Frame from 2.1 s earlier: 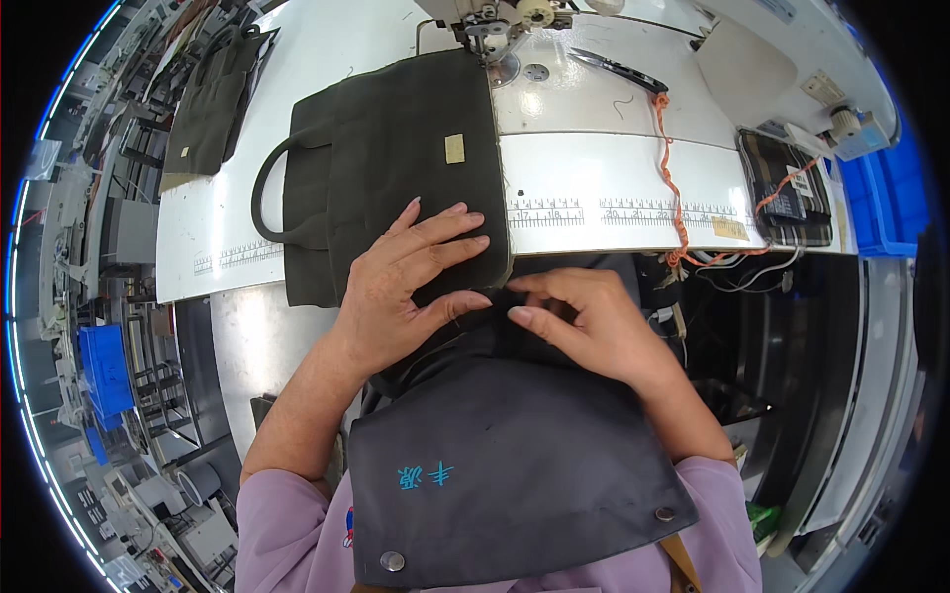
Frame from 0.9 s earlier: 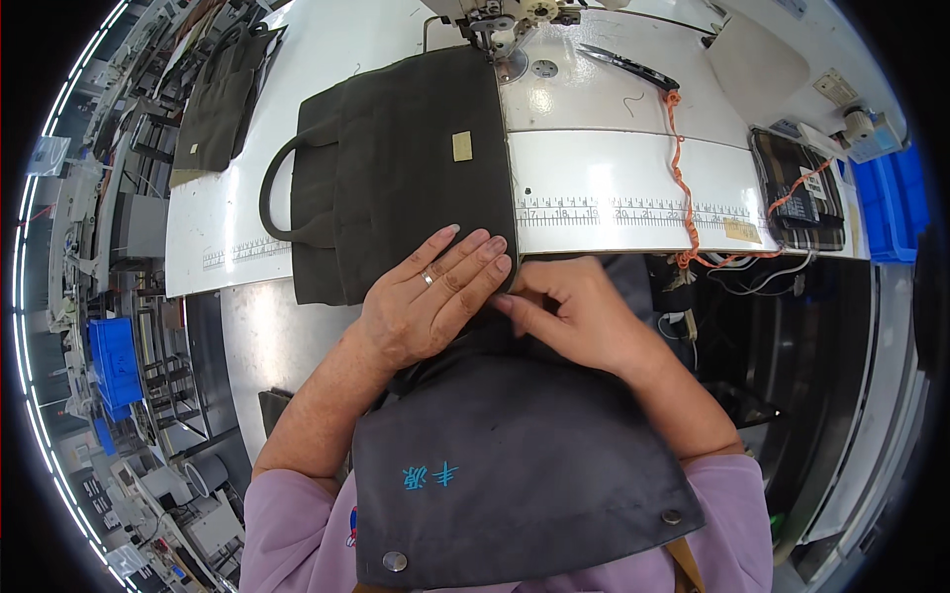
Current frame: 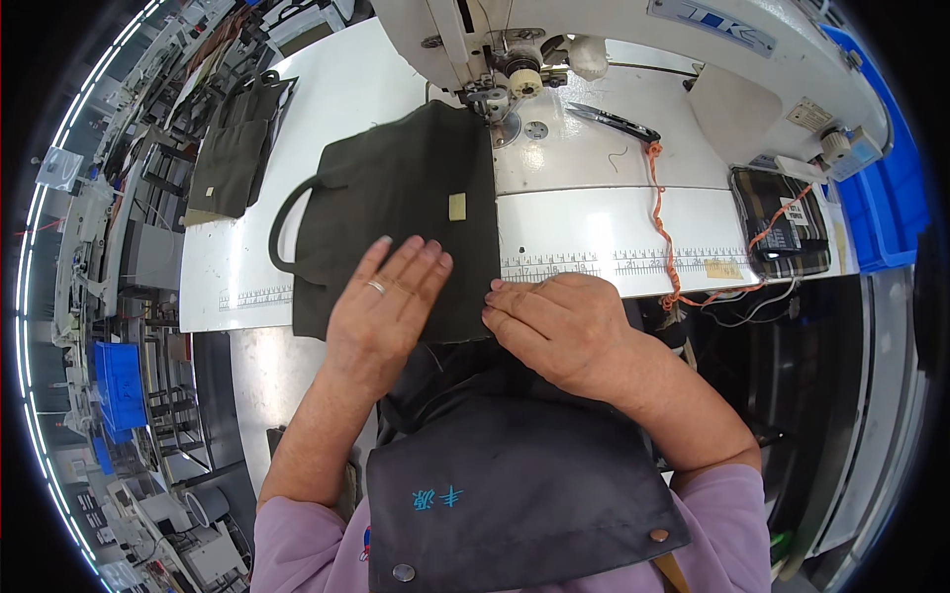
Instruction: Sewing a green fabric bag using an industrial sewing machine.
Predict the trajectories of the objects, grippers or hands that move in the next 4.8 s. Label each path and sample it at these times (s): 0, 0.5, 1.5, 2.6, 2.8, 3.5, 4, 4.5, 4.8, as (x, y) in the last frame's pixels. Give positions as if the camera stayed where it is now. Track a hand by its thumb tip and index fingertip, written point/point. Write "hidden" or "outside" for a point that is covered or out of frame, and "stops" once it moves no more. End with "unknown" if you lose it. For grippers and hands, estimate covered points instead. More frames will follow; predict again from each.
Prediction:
dark green fabric bag panel with handle: (398, 225) (406, 231) (400, 172) (398, 129) (389, 118) (382, 125) (370, 158) (370, 163) (371, 200)
left hand: (408, 295)/(434, 247) (426, 342)/(465, 283) (497, 199)/(500, 157) (436, 203)/(490, 187) (438, 179)/(488, 162) (440, 166)/(486, 138) (440, 183)/(484, 136) (445, 178)/(477, 129) (465, 168)/(476, 130)
right hand: (508, 326)/(494, 311) (521, 328)/(507, 319) (526, 255)/(526, 244) (524, 189)/(512, 176) (520, 172)/(504, 153) (519, 160)/(513, 140) stops

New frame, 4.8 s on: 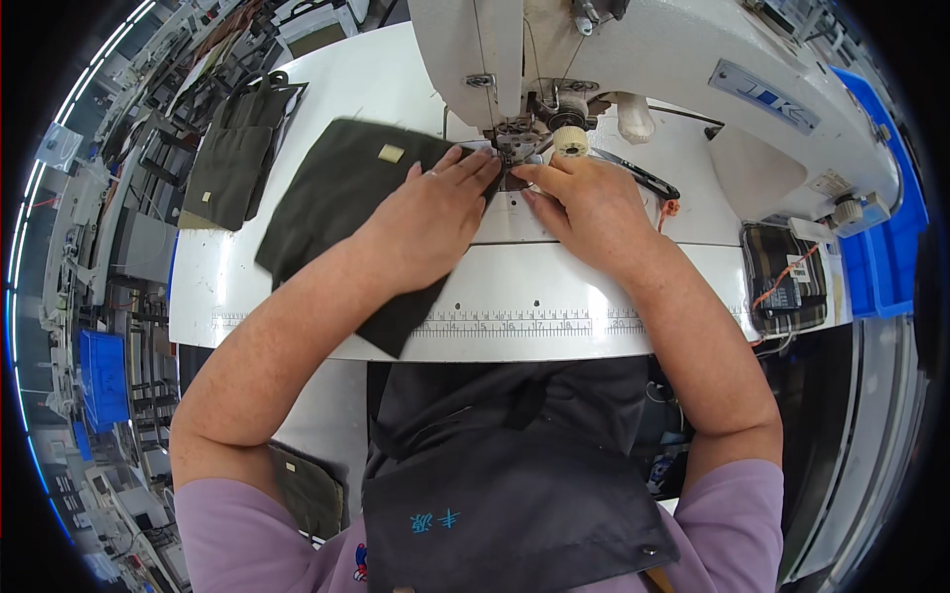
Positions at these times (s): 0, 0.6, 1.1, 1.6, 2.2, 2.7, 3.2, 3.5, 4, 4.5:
dark green fabric bag panel with handle: (376, 230) (401, 275) (410, 282) (414, 278) (410, 254) (407, 254) (405, 251) (403, 249) (408, 254) (403, 245)
left hand: (478, 204)/(491, 162) (495, 206)/(494, 162) (504, 210)/(494, 160) (504, 202)/(492, 156) (490, 264)/(497, 206) (477, 276)/(503, 248) (467, 273)/(488, 253) (464, 270)/(480, 249) (488, 312)/(508, 243) (494, 298)/(512, 233)
right hand: (529, 195)/(523, 179) (529, 195)/(520, 178) (530, 197)/(521, 178) (530, 197)/(522, 179) (535, 197)/(534, 187) (540, 298)/(534, 282) (544, 248)/(543, 235) (528, 236)/(523, 226) (545, 250)/(541, 238) (543, 238)/(529, 222)

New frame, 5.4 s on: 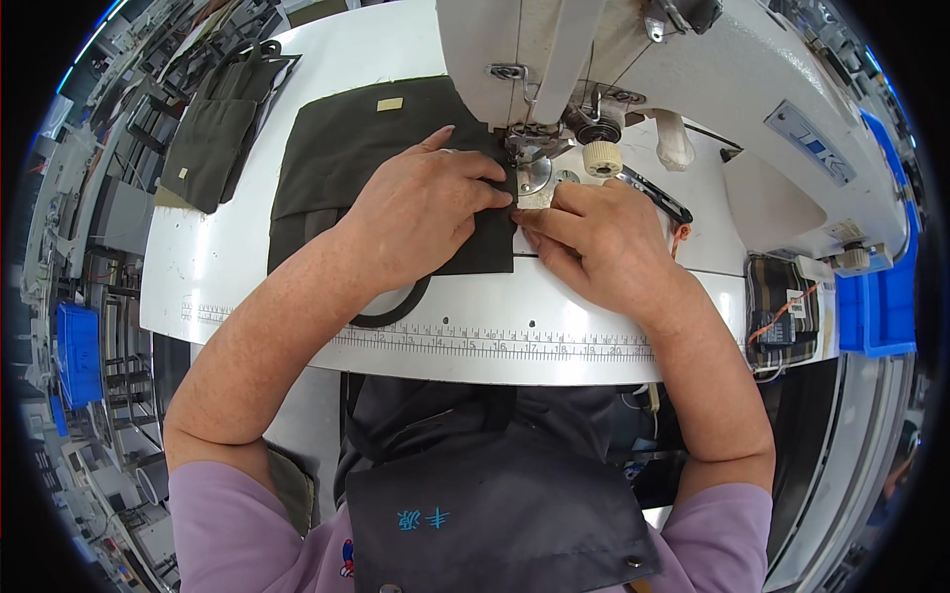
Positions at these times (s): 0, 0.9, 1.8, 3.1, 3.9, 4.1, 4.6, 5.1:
dark green fabric bag panel with handle: (393, 181) (394, 179) (394, 147) (345, 283) (147, 535) (167, 538) (176, 532) (189, 484)
left hand: (462, 213)/(498, 201) (493, 254)/(495, 197) (493, 186)/(497, 155) (321, 405)/(305, 397) (110, 470)/(125, 454) (125, 489)/(139, 477) (148, 523)/(154, 518) (162, 497)/(168, 486)
right hand: (539, 239)/(532, 224) (543, 240)/(534, 220) (534, 218)/(538, 184) (544, 194)/(533, 172) (574, 185)/(559, 165) (581, 180)/(562, 159) (604, 153)/(588, 132) (619, 151)/(604, 131)

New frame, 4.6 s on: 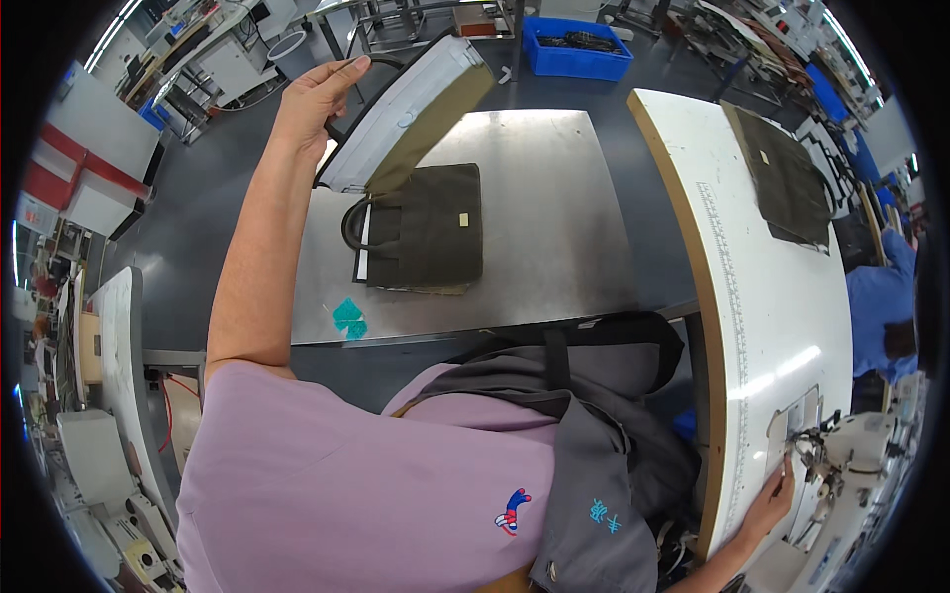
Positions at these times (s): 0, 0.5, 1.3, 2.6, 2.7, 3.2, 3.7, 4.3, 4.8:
dark green fabric bag panel with handle: (404, 119) (461, 142) (422, 230) (467, 285) (473, 292) stops
dark green fabric bag panel with handle: (782, 178) (782, 178) (782, 178) (782, 178) (782, 178) (782, 178) (775, 167) (822, 129) (750, 283)
left hand: (365, 57)/(365, 67) (390, 80)/(401, 89) (346, 201)/(359, 207) (774, 224)/(789, 200) (789, 234)/(806, 212) (792, 226)/(799, 215) (818, 187)/(811, 185) (834, 115)/(827, 114) (760, 365)/(757, 357)
right hand: (781, 471)/(789, 457) (782, 479)/(788, 465) (780, 479)/(787, 466) (764, 480)/(772, 467) (763, 478)/(770, 466) (757, 482)/(766, 470) (765, 347)/(785, 317) (746, 209)/(771, 203) (678, 389)/(715, 343)

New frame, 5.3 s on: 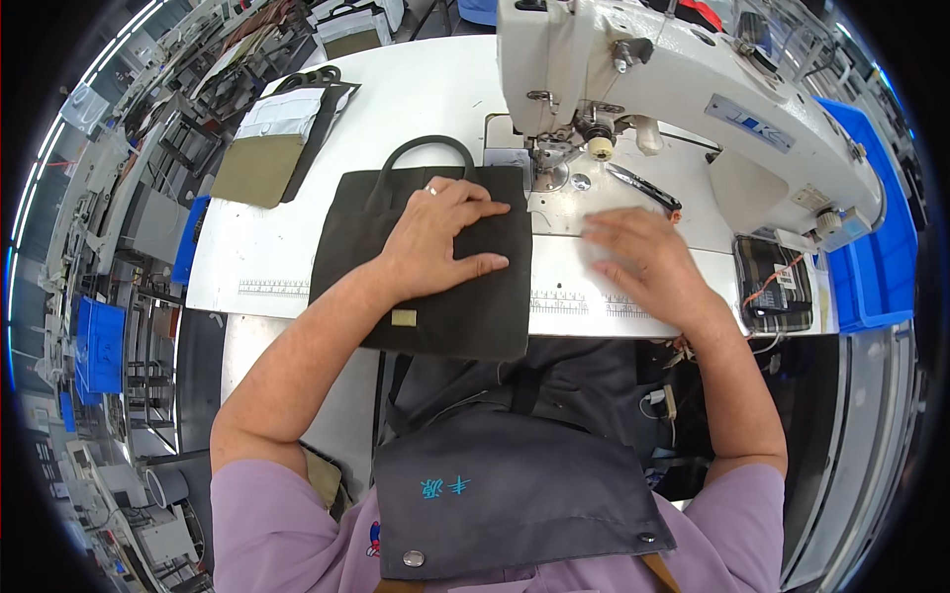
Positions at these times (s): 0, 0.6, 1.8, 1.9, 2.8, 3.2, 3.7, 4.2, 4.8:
dark green fabric bag panel with handle: (423, 262) (430, 269) (427, 269) (427, 269) (423, 267) (425, 270) (430, 271) (431, 261) (436, 230)
black thread snips with orange cord: (644, 187) (642, 186) (568, 228) (568, 229) (563, 219) (564, 222) (562, 222) (563, 209) (579, 189)
left hand: (494, 259)/(499, 207) (522, 249)/(522, 235) (515, 242)/(509, 235) (516, 241)/(509, 234) (512, 226)/(499, 222) (515, 225)/(506, 224) (510, 227)/(524, 208) (516, 235)/(521, 209) (524, 194)/(523, 174)
right hand: (600, 267)/(591, 237) (646, 192)/(643, 179) (566, 235)/(571, 228) (566, 234)/(573, 228) (574, 228)/(569, 221) (566, 232)/(562, 220) (567, 229)/(563, 217) (563, 221)/(561, 207) (572, 198)/(577, 183)

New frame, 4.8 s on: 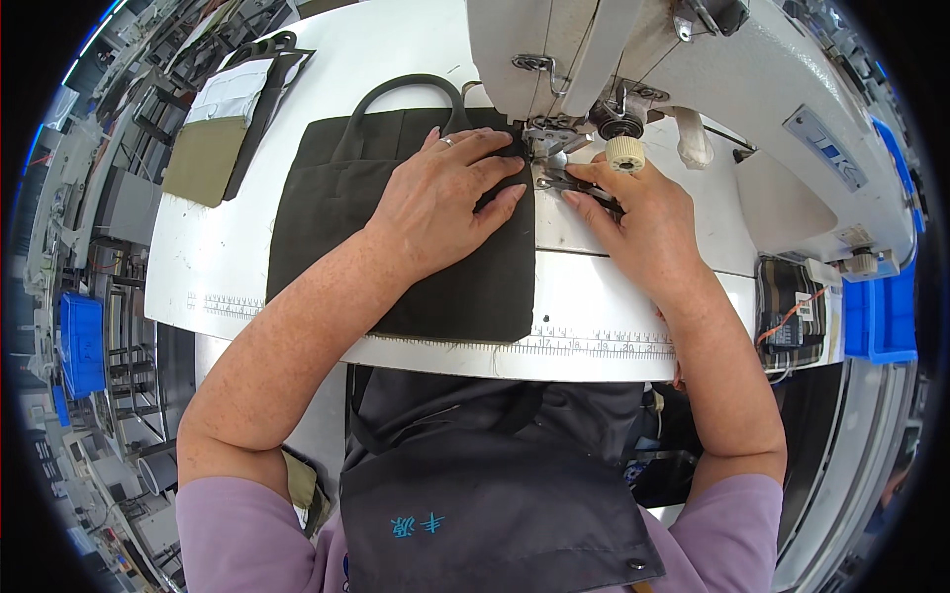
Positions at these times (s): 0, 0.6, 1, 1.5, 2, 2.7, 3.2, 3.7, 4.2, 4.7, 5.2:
dark green fabric bag panel with handle: (404, 225) (410, 216) (413, 209) (411, 211) (410, 216) (415, 208) stops
black thread snips with orange cord: (582, 187) (600, 174) (644, 177) (660, 136) (609, 188) (569, 214) (581, 205) (566, 187) (565, 195) (560, 194) (542, 199)
left hand: (512, 188)/(512, 162) (515, 184)/(517, 157) (516, 182)/(512, 153) (514, 188)/(512, 157) (512, 193)/(509, 155) (517, 184)/(511, 149) (514, 173)/(503, 144) (521, 250)/(496, 231) (509, 216)/(485, 209) (500, 199)/(489, 205) (487, 189)/(482, 194)
right hand: (573, 196)/(580, 177) (587, 180)/(601, 160) (602, 157)/(606, 159) (620, 115)/(601, 119) (560, 179)/(558, 162) (556, 215)/(544, 170) (567, 206)/(566, 178) (565, 197)/(571, 177) (566, 201)/(567, 185) (557, 201)/(560, 191) (554, 209)/(558, 197)

